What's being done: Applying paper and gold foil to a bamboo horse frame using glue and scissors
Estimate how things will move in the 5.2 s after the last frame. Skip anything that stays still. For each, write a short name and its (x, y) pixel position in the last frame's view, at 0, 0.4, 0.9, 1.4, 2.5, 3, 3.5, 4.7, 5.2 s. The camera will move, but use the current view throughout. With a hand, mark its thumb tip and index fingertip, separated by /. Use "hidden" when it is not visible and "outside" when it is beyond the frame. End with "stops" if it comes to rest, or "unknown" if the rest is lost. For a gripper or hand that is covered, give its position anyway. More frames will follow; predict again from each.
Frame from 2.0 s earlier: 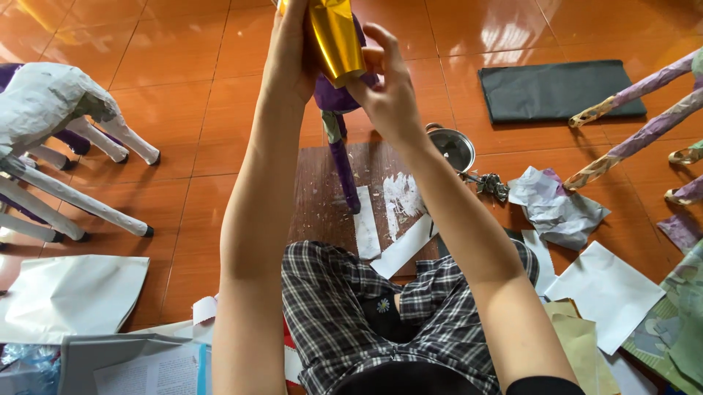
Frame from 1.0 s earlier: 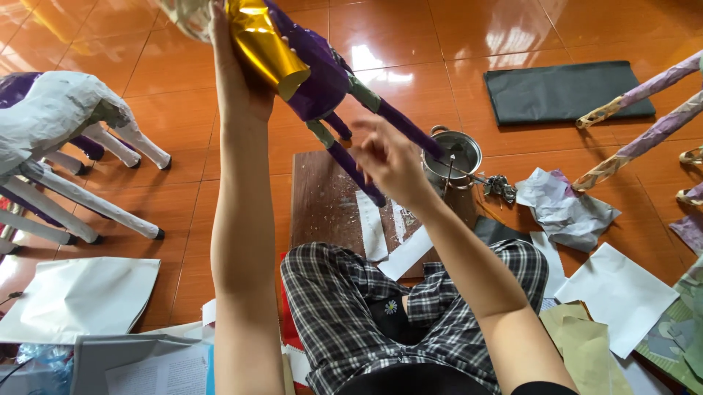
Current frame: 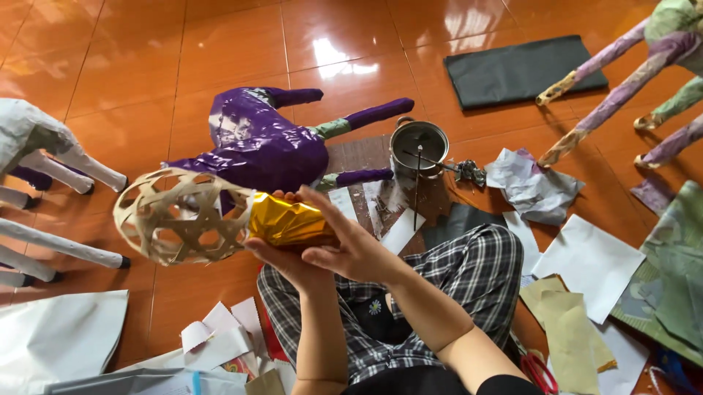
purple horse figure with woven bamboo head: (247, 165) (253, 163) (251, 164) (252, 165) (250, 161) (235, 155) (219, 152) stops
gold foil sheet: (288, 219) (290, 224) (286, 221) (289, 220) (293, 214) (277, 200) (265, 192) (244, 194) (243, 194)
left hand: (238, 241)/(268, 191) (250, 249)/(268, 206) (255, 250)/(275, 206) (258, 252)/(281, 206) (260, 241)/(283, 199) (242, 228)/(268, 186) (229, 218)/(224, 193) (217, 216)/(220, 186) (209, 219)/(244, 178)
right hand: (302, 261)/(298, 199) (314, 229)/(309, 221) (302, 234)/(304, 221) (303, 220)/(305, 221) (306, 270)/(301, 259) (326, 229)/(316, 231) (289, 207)/(290, 200) (268, 194)/(272, 175) (273, 190)/(274, 189)

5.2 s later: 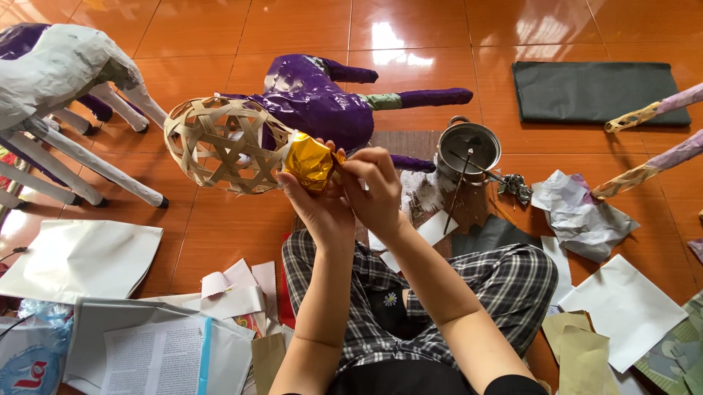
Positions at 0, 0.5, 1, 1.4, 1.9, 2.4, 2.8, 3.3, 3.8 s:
purple horse figure with woven bamboo head: (291, 116) (298, 111) (316, 114) (316, 115) (314, 111) (309, 59) (348, 51) (399, 49) (404, 58)
gold foil sheet: (310, 161) (314, 160) (327, 166) (327, 166) (324, 162) (264, 59) (327, 7) (384, 51) (393, 66)
left hand: (275, 179)/(311, 147) (281, 179)/(314, 146) (296, 183)/(326, 152) (291, 183)/(323, 155) (296, 178)/(320, 152) (230, 59)/(252, 39) outside (382, 21)/(391, 24) (385, 36)/(392, 38)
right hand: (339, 163)/(341, 163) (341, 174)/(336, 165) (349, 181)/(354, 155) (344, 183)/(347, 149) (320, 162)/(315, 115) (368, 138)/(373, 91) (412, 168)/(404, 140) (394, 112)/(384, 85) (402, 115)/(398, 91)

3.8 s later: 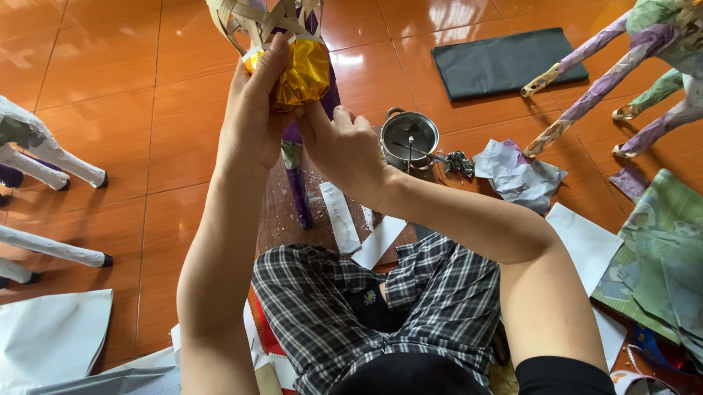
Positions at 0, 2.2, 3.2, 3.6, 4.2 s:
purple horse figure with woven bamboo head: (302, 66) hidden (277, 82) stops
gold foil sheet: (297, 75) (277, 69) (267, 63) (266, 68) (266, 74)
left hand: (274, 47)/(286, 47) (251, 98)/(240, 68) (274, 102)/(204, 52) (278, 94)/(292, 93) (281, 91)/(296, 82)

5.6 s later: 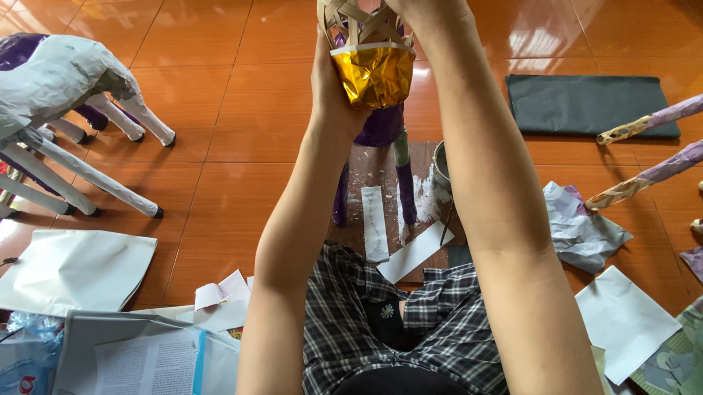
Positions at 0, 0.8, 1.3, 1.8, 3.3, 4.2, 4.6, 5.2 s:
purple horse figure with woven bamboo head: (373, 88) (349, 90) (349, 90) (349, 90) (364, 92) (360, 94) (355, 98) (351, 99)
gold foil sheet: (373, 76) (355, 130) stops
white paper strip: (375, 224) (372, 233) (371, 225) (368, 230) (361, 96) (356, 86) (350, 66) (355, 68)
left hand: (317, 29)/(363, 26) (377, 262)/(356, 251) (365, 248)/(354, 237) (369, 249)/(361, 244) (311, 94)/(333, 88) (297, 74)/(315, 73) (288, 36)/(326, 44) outside

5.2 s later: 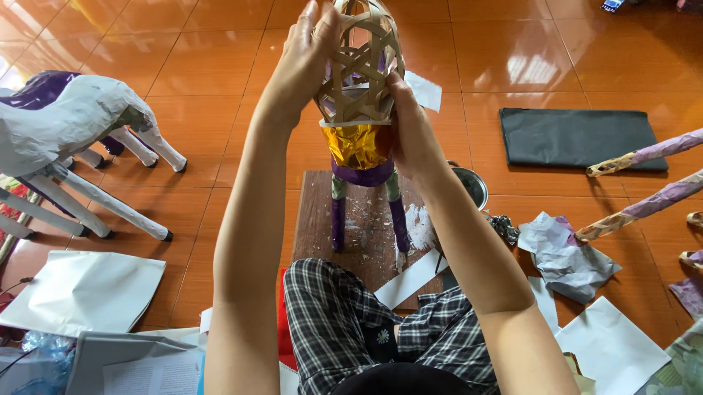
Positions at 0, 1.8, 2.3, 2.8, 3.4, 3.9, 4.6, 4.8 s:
purple horse figure with woven bamboo head: (360, 115) (349, 179) stops
white paper strip: (410, 280) (410, 280) (413, 298) (420, 292) (414, 291) (372, 281) (372, 275) (374, 268)
thin glue brush: (450, 228) (450, 228) (446, 249) (456, 218) (453, 244) (423, 265) (377, 296) (389, 303)
left hand: (331, 13)/(342, 17) (262, 102)/(271, 90) (394, 329)/(382, 306) (394, 318)/(389, 311) (378, 307)/(382, 305) (371, 300)/(366, 301) (374, 297)/(373, 303) (370, 287)/(370, 291)
right hand: (396, 77)/(363, 73) (456, 124)/(465, 111) (438, 274)/(444, 272) (469, 241)/(470, 240) (457, 273)/(458, 264) (433, 321)/(425, 316) (402, 329)/(395, 316) (416, 340)/(407, 328)

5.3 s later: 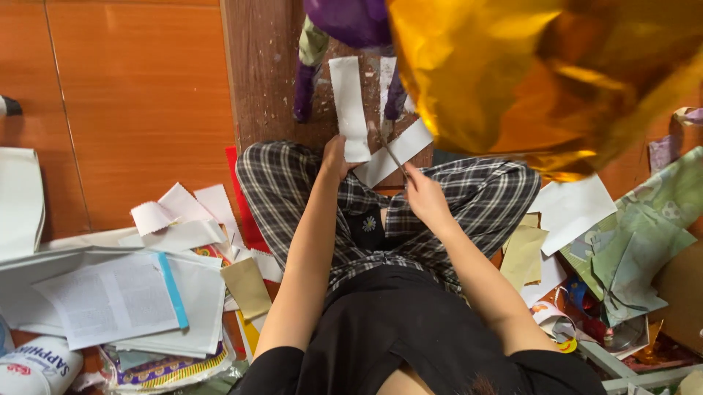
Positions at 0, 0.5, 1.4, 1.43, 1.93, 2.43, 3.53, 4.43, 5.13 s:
purple horse figure with woven bamboo head: (362, 22) (362, 22) (362, 22) (362, 22) (362, 22) (362, 22) outside hidden hidden
white paper strip: (349, 110) (348, 151) (355, 99) (355, 99) (363, 126) (350, 44) outside outside hidden
thin glue brush: (393, 157) (433, 133) (521, 80) (521, 78) (569, 82) (569, 82) (569, 82) hidden hidden
left hand: (345, 130)/(342, 130) (350, 140)/(346, 138) (366, 136)/(355, 112) (365, 135)/(354, 113) (346, 159)/(359, 127) (326, 109)/(360, 94) unknown
right hand: (408, 185)/(400, 167) (363, 134)/(360, 119) (474, 112)/(483, 92) (479, 103)/(486, 85) (424, 116)/(378, 136) (428, 44)/(374, 52) outside unknown

